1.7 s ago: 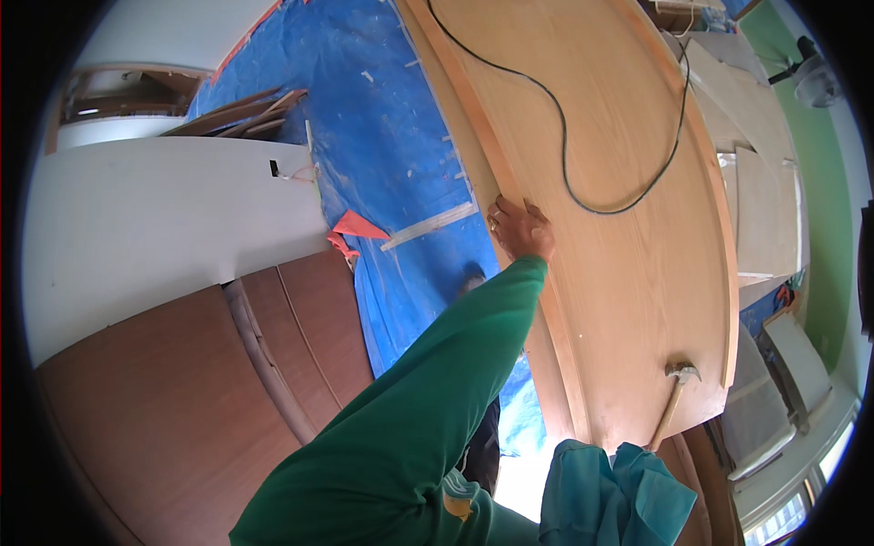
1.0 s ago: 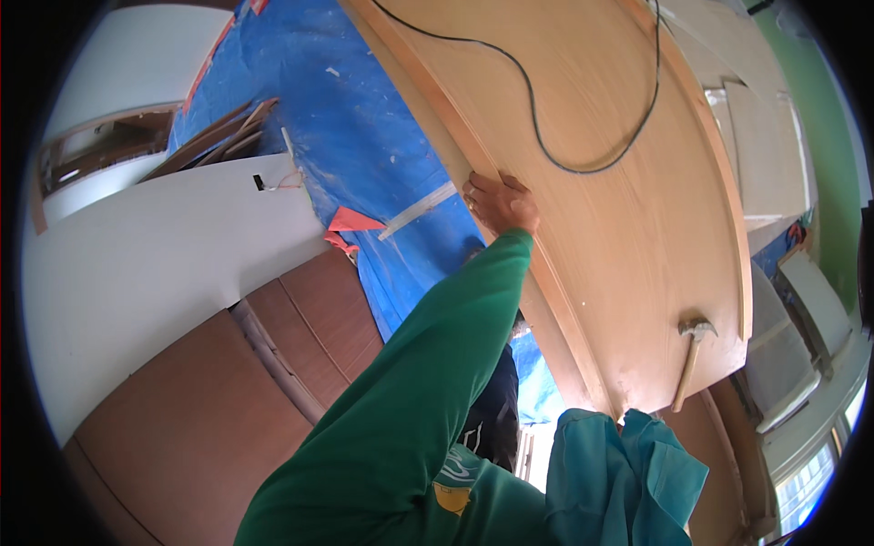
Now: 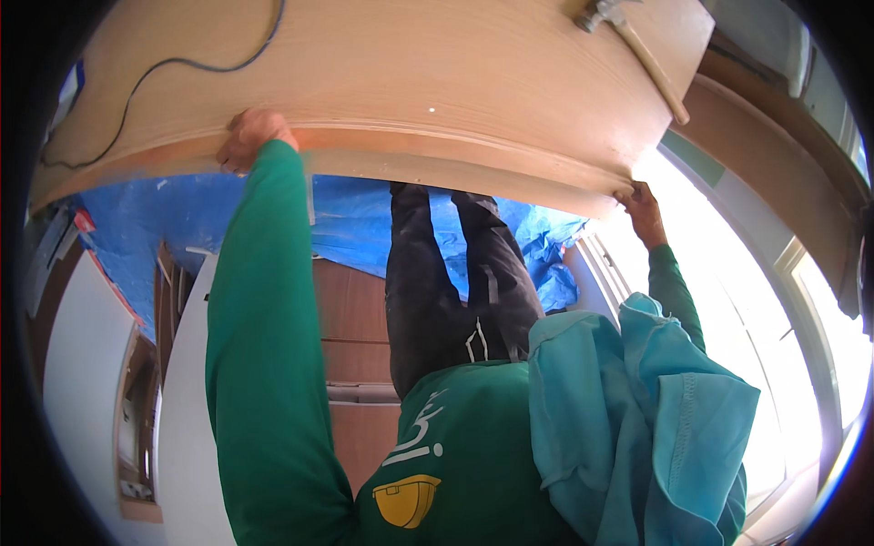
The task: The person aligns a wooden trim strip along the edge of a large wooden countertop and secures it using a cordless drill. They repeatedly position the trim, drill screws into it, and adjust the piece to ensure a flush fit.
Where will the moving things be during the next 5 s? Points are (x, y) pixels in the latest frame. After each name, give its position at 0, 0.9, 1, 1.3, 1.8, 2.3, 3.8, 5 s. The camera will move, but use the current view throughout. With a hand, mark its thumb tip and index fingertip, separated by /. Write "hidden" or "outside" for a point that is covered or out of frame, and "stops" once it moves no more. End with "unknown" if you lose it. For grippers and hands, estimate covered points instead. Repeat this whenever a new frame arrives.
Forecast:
long wooden trim strip: (307, 138) (305, 113) (302, 111) (312, 100) (336, 70) (336, 70) (227, 63) (226, 90)
left hand: (231, 129)/(232, 158) (207, 135)/(211, 137) (235, 102)/(223, 121) (237, 147)/(245, 156) (387, 289)/(382, 292) (388, 259)/(364, 262) (109, 145)/(109, 168) (129, 135)/(127, 157)
right hand: (616, 194)/(630, 184) (605, 184)/(612, 187) (605, 182)/(613, 183) (608, 175)/(616, 178) (621, 168)/(642, 163) (311, 144)/(293, 108) (199, 128)/(187, 107) (222, 126)/(213, 100)

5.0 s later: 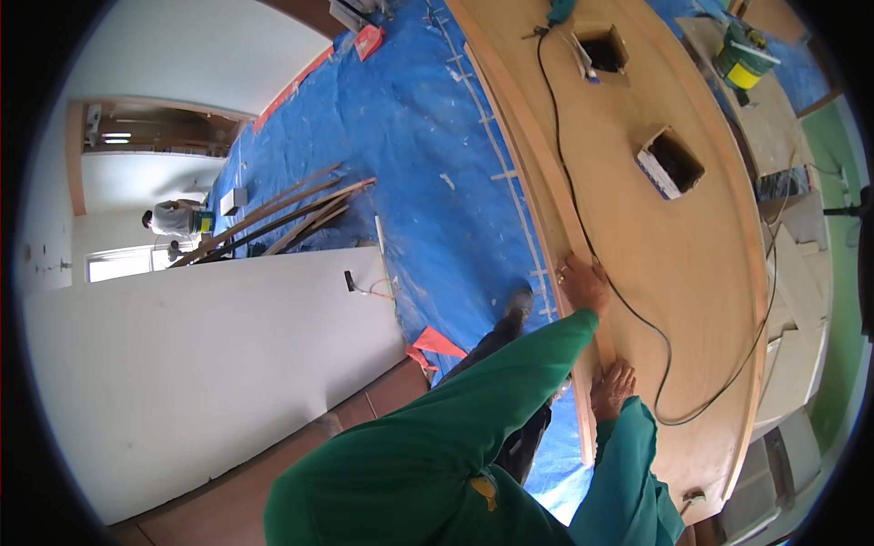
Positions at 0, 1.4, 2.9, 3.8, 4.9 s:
long wooden trim strip: (594, 300) (594, 292) (589, 318) (598, 320) (622, 395)
left hand: (595, 262)/(570, 254) (577, 270)/(579, 258) (577, 232)/(585, 221) (585, 200)/(576, 206) (616, 447)/(626, 444)
right hand: (601, 370)/(620, 358) (608, 374)/(614, 369) (602, 400)/(614, 397) (594, 429)/(618, 428) (592, 398)/(606, 395)

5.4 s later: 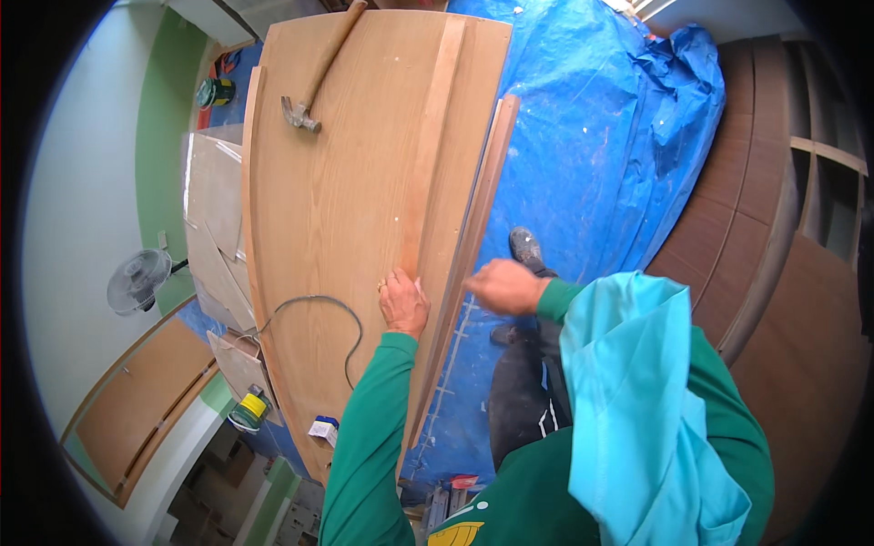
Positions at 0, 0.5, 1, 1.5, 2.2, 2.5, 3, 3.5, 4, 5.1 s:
long wooden trim strip: (408, 266) (411, 274) (414, 272) (411, 300) (437, 298) (422, 336) (425, 396) stops
left hand: (418, 281)/(403, 276) (419, 284)/(405, 280) (421, 282)/(406, 278) (425, 270)/(400, 258) (431, 267)/(412, 259) (423, 260)/(392, 258) (483, 440)/(471, 442) (557, 431)/(567, 430) (530, 423)/(536, 419) (359, 480)/(366, 476)
right hand: (484, 297)/(480, 289) (455, 40)/(474, 21) (457, 35)/(473, 17) (486, 26)/(498, 3) (494, 9)/outside (473, 149)/(472, 112) (488, 409)/(483, 397) (460, 361)/(461, 346) (425, 379)/(425, 373) (512, 441)/(514, 431)

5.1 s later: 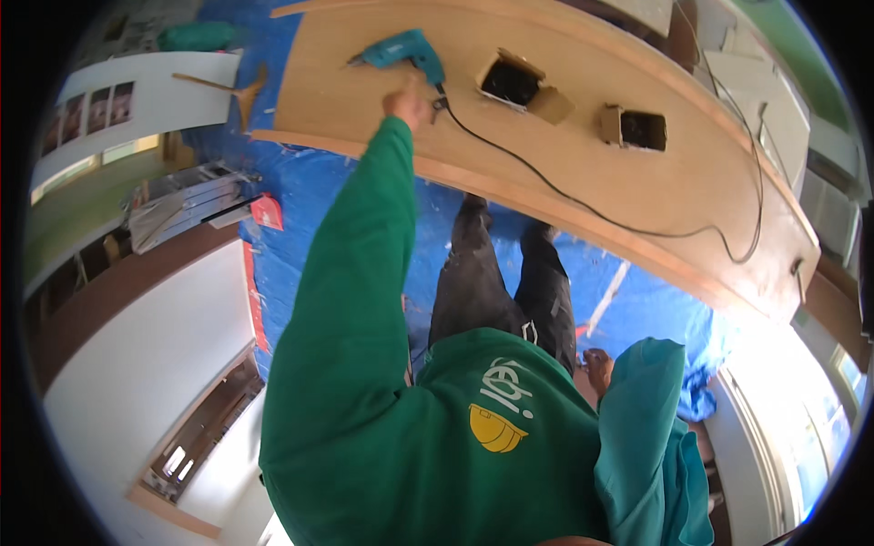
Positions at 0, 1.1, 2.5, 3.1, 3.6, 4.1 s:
teal corded electric drill: (404, 51) (426, 134) (676, 352) (722, 393) (818, 393) (787, 371)
left hand: (406, 81)/(411, 94) (372, 114)/(443, 96) (649, 138)/(645, 133) (638, 134)/(636, 130) (633, 112)/(622, 113) (642, 123)/(638, 124)
right hand: (581, 362)/(587, 359) (524, 265)/(575, 209) (684, 389)/(701, 368) (723, 422)/(742, 394) (810, 432)/(827, 409) (788, 408)/(801, 382)

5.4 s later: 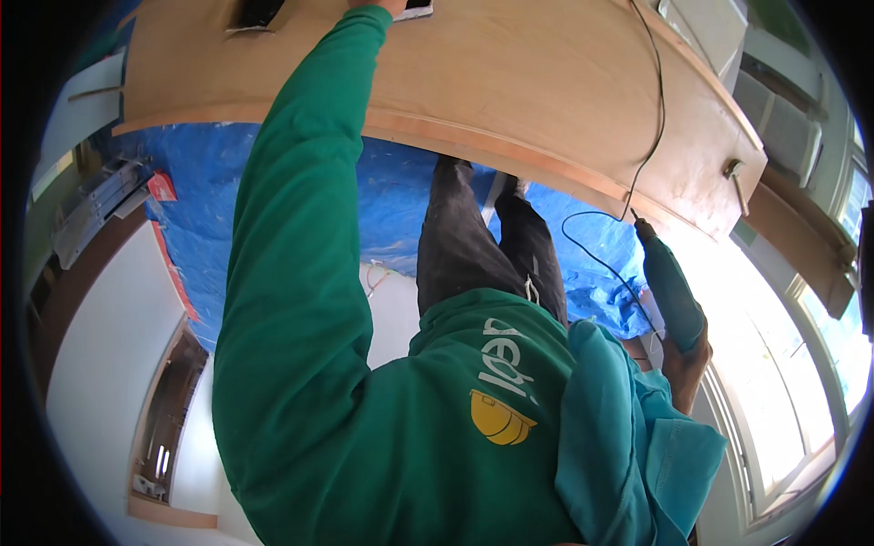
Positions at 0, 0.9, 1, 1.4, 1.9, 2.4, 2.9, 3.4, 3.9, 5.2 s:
teal corded electric drill: (671, 289) (643, 296) (625, 303) (616, 292) (617, 281) (564, 244) (542, 248) (546, 257) (571, 255) (611, 264)
small black screw: hidden hidden hidden hidden hidden hidden hidden hidden (401, 23) (525, 188)
left hand: outside (504, 254)/(511, 246) (507, 248)/(513, 240) (513, 246)/(518, 240) (521, 225)/(528, 222) (390, 85)/(398, 92) (396, 2)/(394, 5) outside/(393, 0) (403, 32)/(394, 36) (511, 187)/(519, 186)
right hand: (673, 334)/(689, 302) (648, 333)/(663, 292) (633, 332)/(645, 294) (625, 321)/(638, 282) (624, 313)/(632, 272) (567, 275)/(589, 238) (543, 273)/(568, 245) (545, 291)/(572, 264) (568, 290)/(592, 256) (615, 292)/(635, 255)

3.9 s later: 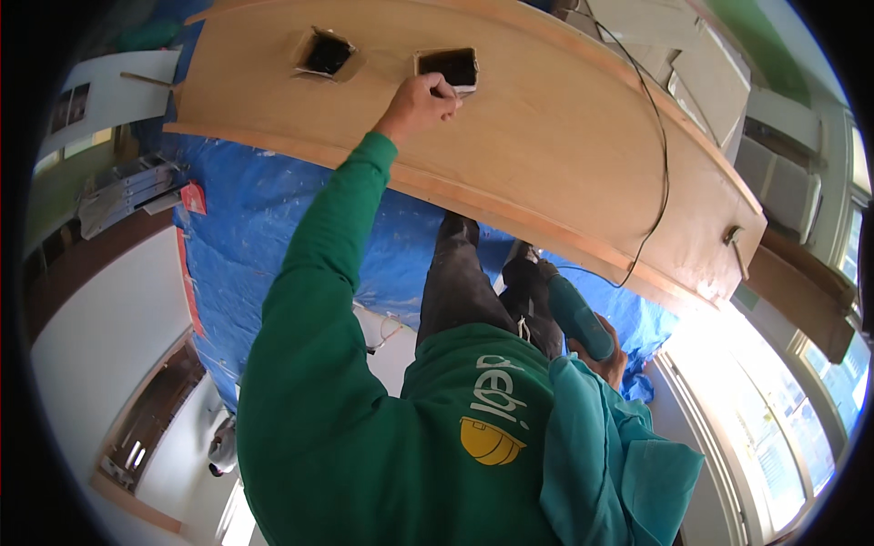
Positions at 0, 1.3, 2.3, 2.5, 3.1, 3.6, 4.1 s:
teal corded electric drill: (578, 315) (612, 323) (540, 260) (534, 250) (520, 239) stops
small black screw: (455, 97) (543, 254) (508, 205) (505, 200) (500, 197) (493, 199) (493, 199)
left hand: (456, 105)/(447, 107) (531, 253)/(538, 253) (500, 205)/(515, 198) (497, 201)/(512, 194) (494, 198)/(507, 194) (470, 193)/(473, 173) (473, 196)/(480, 179)
right hand: (572, 345)/(595, 317) (614, 349)/(633, 316) (549, 283)/(554, 247) (542, 273)/(546, 238) (525, 261)/(532, 228) stops

